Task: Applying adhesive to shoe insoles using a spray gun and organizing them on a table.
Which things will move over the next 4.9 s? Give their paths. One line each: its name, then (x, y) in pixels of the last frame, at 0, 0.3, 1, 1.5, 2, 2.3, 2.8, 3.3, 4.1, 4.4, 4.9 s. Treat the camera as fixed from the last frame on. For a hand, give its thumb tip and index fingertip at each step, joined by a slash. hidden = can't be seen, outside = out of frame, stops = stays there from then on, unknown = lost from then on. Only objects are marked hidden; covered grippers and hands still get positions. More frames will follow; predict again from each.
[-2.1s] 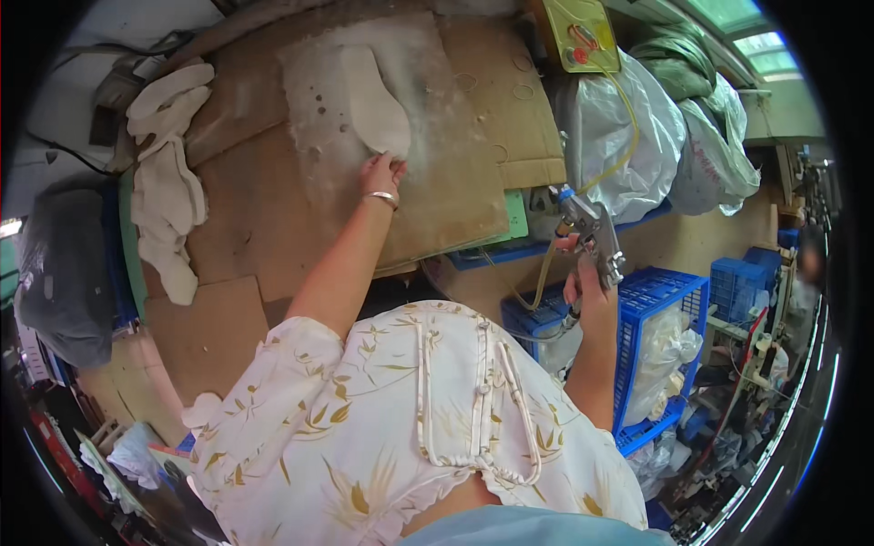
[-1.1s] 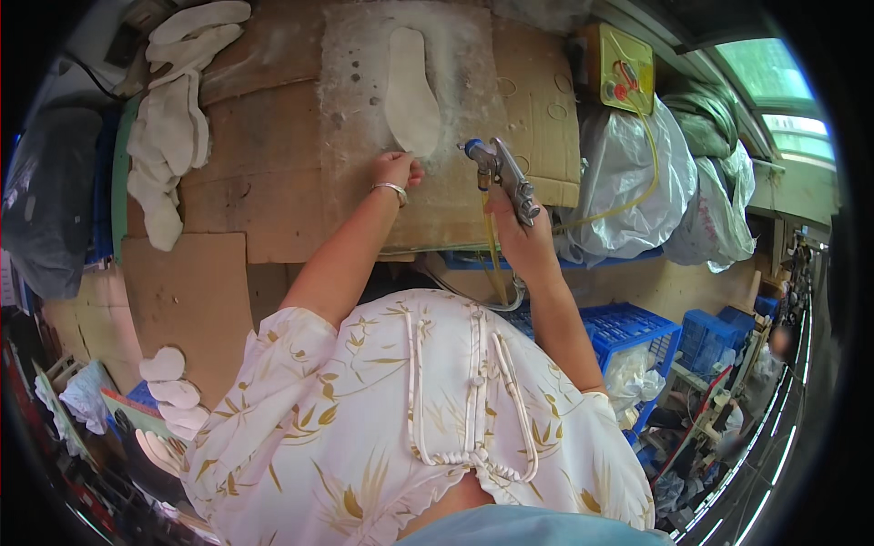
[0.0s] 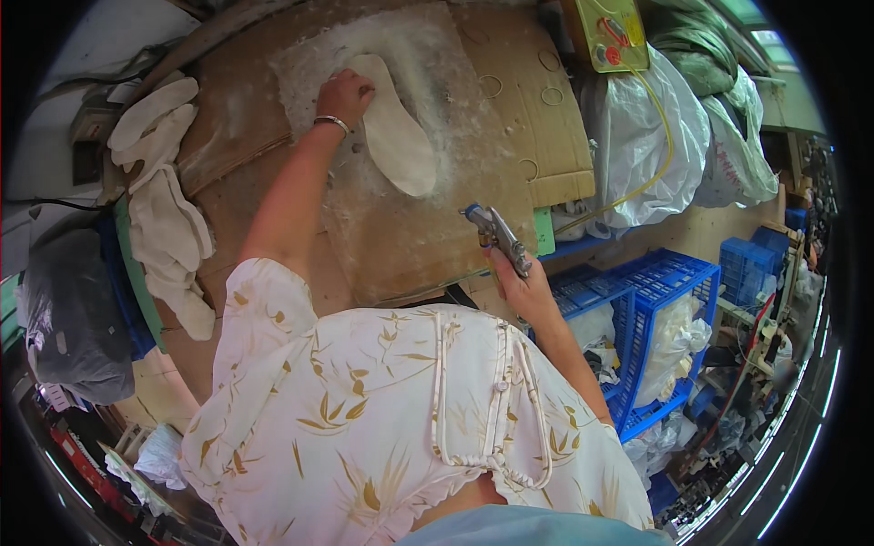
metal spray gun: (498, 236) (500, 239) (503, 246) (522, 227) (514, 218) (503, 220) (480, 215) (460, 172) (424, 86) (413, 65) (432, 90)
left hand: (370, 94)/(370, 87) (349, 79)/(347, 74) (357, 76)/(355, 74) (250, 161)/(258, 158) (310, 238)/(317, 241) (396, 235)/(395, 234) (409, 216)/(411, 215) (413, 185)/(417, 188) stops
right hand: (495, 257)/(493, 261) (496, 261)/(494, 263) (497, 265)/(494, 267) (516, 250)/(513, 252) (513, 246)/(504, 244) (504, 248)/(503, 250) (479, 239)/(486, 243) (458, 196)/(467, 204) (417, 101)/(438, 127) (405, 78)/(431, 107) (428, 111)/(447, 134)

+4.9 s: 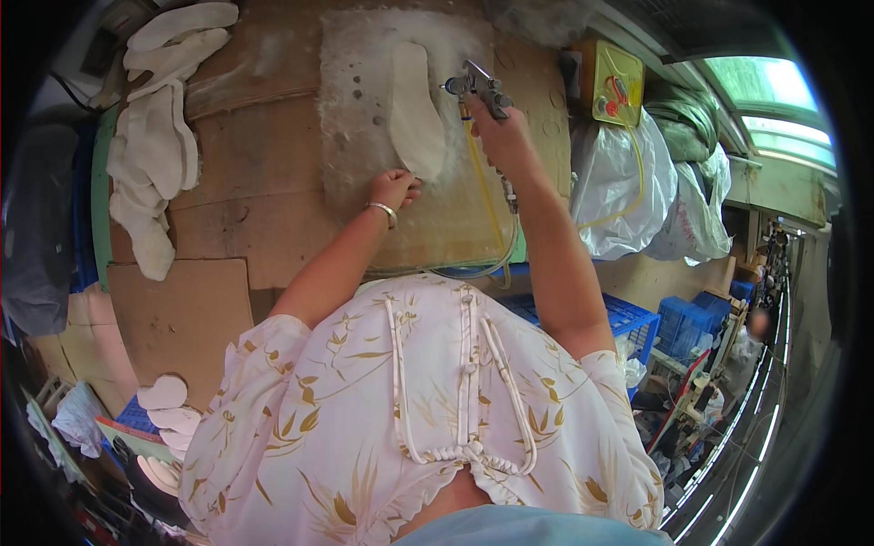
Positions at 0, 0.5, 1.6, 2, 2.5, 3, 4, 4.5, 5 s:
metal spray gun: (479, 87) (488, 132) (484, 145) (487, 87) (470, 146) (484, 70) (467, 200) (363, 239) (355, 244)
white fleece insole: (414, 113) (414, 114) (413, 113) (414, 114) (411, 112) (415, 111) (150, 312) (98, 386) (152, 371)
left hand: (411, 174)/(413, 178) (409, 172)/(411, 174) (409, 172)/(411, 174) (411, 174)/(414, 176) (411, 174)/(414, 176) (414, 175)/(416, 176) (149, 294)/(150, 290) (104, 379)/(104, 378) (183, 343)/(182, 339)
right hand: (471, 102)/(476, 127) (478, 145)/(483, 165) (475, 161)/(478, 177) (476, 104)/(476, 124) (464, 164)/(470, 181) (476, 85)/(476, 107) (479, 215)/(469, 210) (371, 249)/(374, 244) (358, 254)/(365, 250)

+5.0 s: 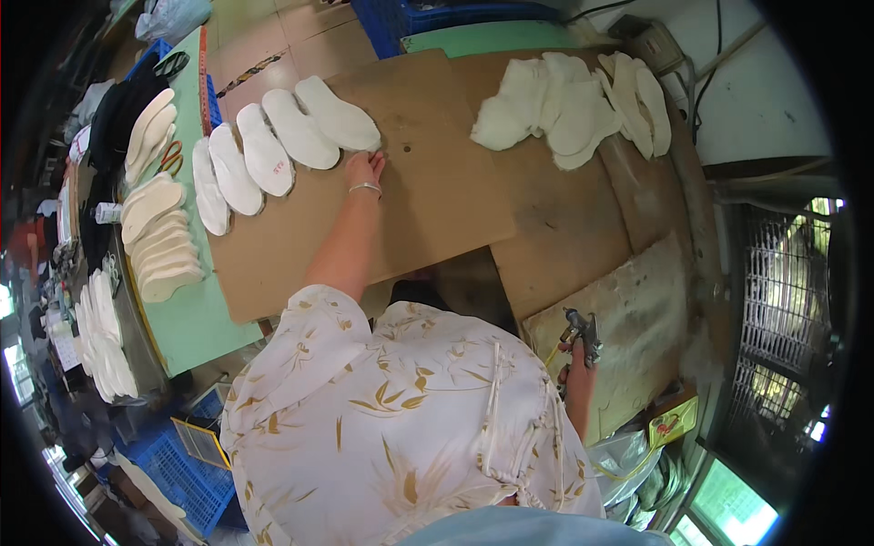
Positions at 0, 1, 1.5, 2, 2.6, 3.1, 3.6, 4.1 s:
metal spray gun: (582, 334) (565, 367) (572, 368) (576, 368) (573, 373) (589, 405) (589, 450) (623, 500)
white fleece insole: (507, 112) (531, 101) (495, 190) (503, 193) (502, 190) (541, 214) stops
white fleece insole: hidden hidden hidden hidden hidden (580, 107) (697, 268) (633, 317)
left hand: (367, 150)/(369, 148) (513, 102)/(516, 92) (460, 223)/(443, 217) (468, 226)/(466, 205) (467, 225)/(467, 218) (581, 90)/(577, 88) (692, 244)/(692, 240) (598, 335)/(594, 330)
right hand: (580, 341)/(574, 341) (558, 372)/(545, 375) (566, 373)/(553, 375) (571, 373)/(557, 374) (568, 377)/(554, 377) (583, 409)/(578, 403) (582, 455)/(574, 449) (616, 503)/(615, 494)

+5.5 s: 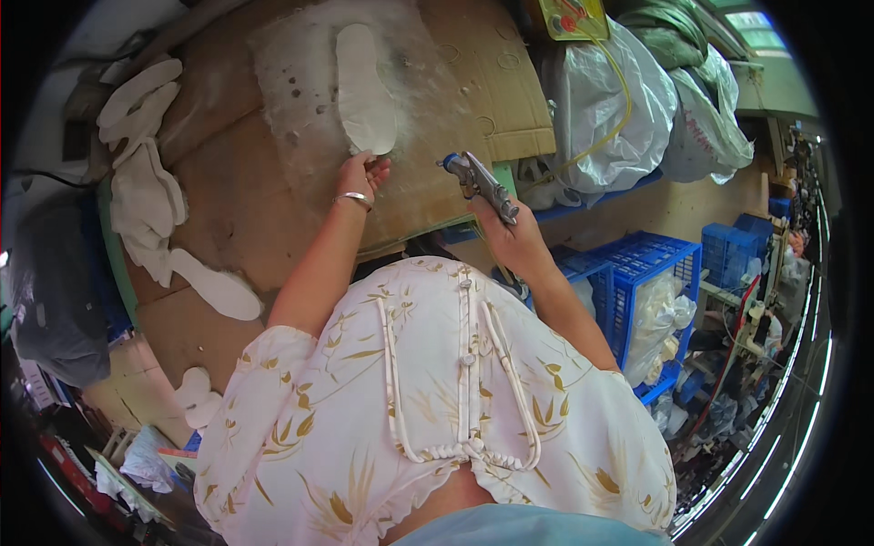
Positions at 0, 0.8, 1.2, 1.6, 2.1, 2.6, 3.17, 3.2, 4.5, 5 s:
metal spray gun: (481, 183) (519, 191) (519, 198) (515, 200) (513, 201) (510, 191) (457, 179) (453, 179) (400, 168) (472, 188)
white fleece insole: (216, 287) (216, 287) (216, 287) (216, 287) (216, 287) (216, 287) (216, 287) (216, 287) (201, 299) (203, 129)
white fleece insole: (363, 91) (362, 88) (361, 87) (362, 86) (363, 92) (316, 68) (168, 73) (163, 75) (147, 116) (147, 116)
left hand: (368, 151)/(373, 153) (362, 146)/(361, 150) (353, 144)/(355, 146) (350, 144)/(354, 145) (367, 151)/(364, 151) (303, 96)/(301, 83) (138, 78)/(143, 74) (127, 91)/(133, 86) (251, 299)/(255, 303) (188, 134)/(185, 134)
right hand: (479, 205)/(480, 208) (519, 211)/(514, 207) (521, 217)/(515, 214) (516, 219)/(512, 213) (514, 221)/(510, 217) (511, 211)/(504, 210) (458, 196)/(455, 201) (454, 196)/(452, 201) (408, 181)/(405, 178) (472, 208)/(472, 214)

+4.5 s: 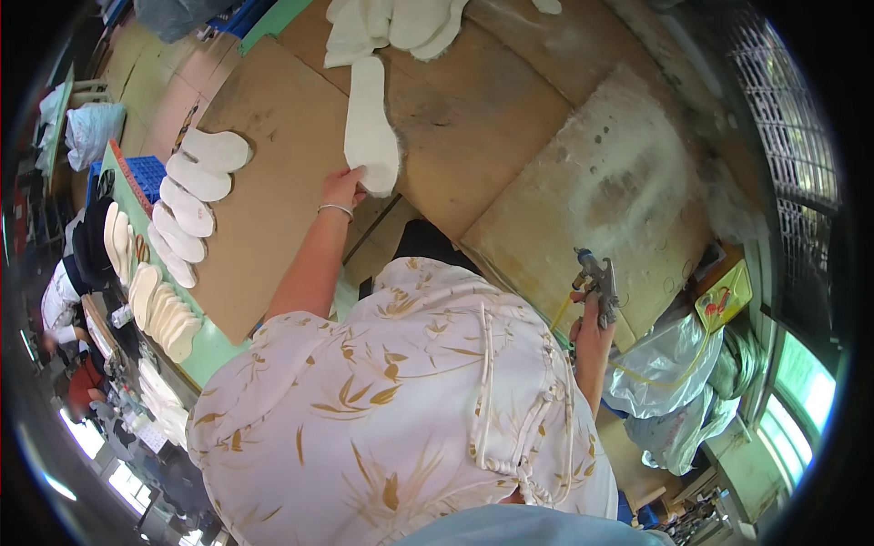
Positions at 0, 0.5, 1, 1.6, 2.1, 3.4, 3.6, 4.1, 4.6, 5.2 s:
metal spray gun: (598, 283) (598, 335) (588, 380) (609, 327) (600, 318) (673, 249) (682, 241) (676, 251) (651, 279) (621, 302)
white fleece insole: (369, 128) (612, 115) (626, 203) (622, 206) stops
left hand: (363, 166)/(357, 170) (582, 75)/(574, 66) (582, 206)/(575, 202) (566, 230)/(559, 231) stops
right hand: (594, 296)/(589, 287) (588, 345)/(579, 343) (581, 384)/(570, 377) (595, 341)/(594, 334) (589, 331)/(587, 333) (663, 254)/(651, 263) (673, 246)/(662, 251) (666, 256)/(653, 264) (642, 284)/(631, 292) (611, 310)/(603, 319)

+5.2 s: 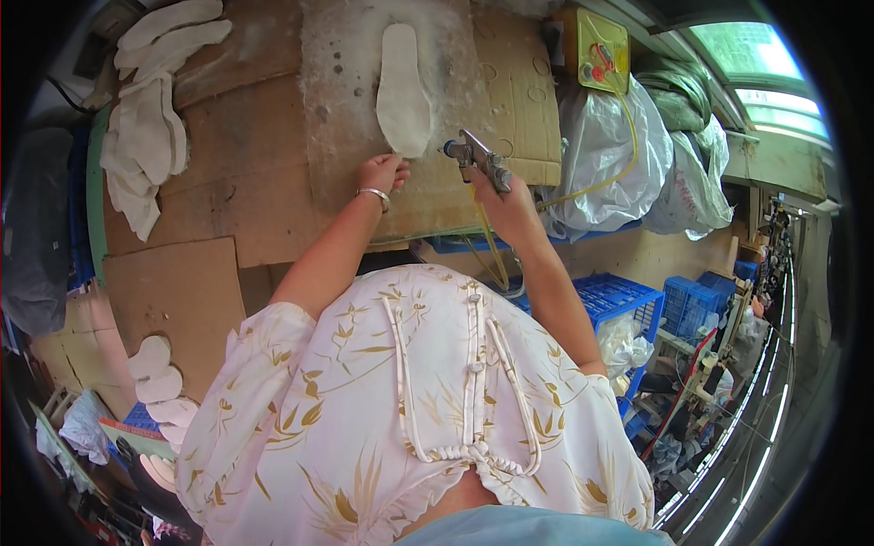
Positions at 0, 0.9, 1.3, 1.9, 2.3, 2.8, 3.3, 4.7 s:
metal spray gun: (478, 158) (472, 129) (460, 98) (469, 54) (541, 143) (482, 138) (364, 171) (376, 200)
white fleece insole: (402, 93) (402, 94) (402, 94) (404, 92) (405, 71) (158, 249) (77, 361) (139, 324)
left hand: (399, 155)/(401, 159) (400, 157)/(402, 161) (401, 158)/(403, 163) (401, 157)/(404, 161) (403, 104)/(404, 107) (155, 263)/(156, 249) (80, 364)/(79, 359) (173, 205)/(179, 205)
right hand: (473, 174)/(482, 187) (466, 147)/(473, 159) (454, 115)/(463, 128) (465, 71)/(469, 87) (546, 159)/(533, 156) (497, 151)/(484, 152) (372, 180)/(376, 179) (377, 213)/(382, 225)

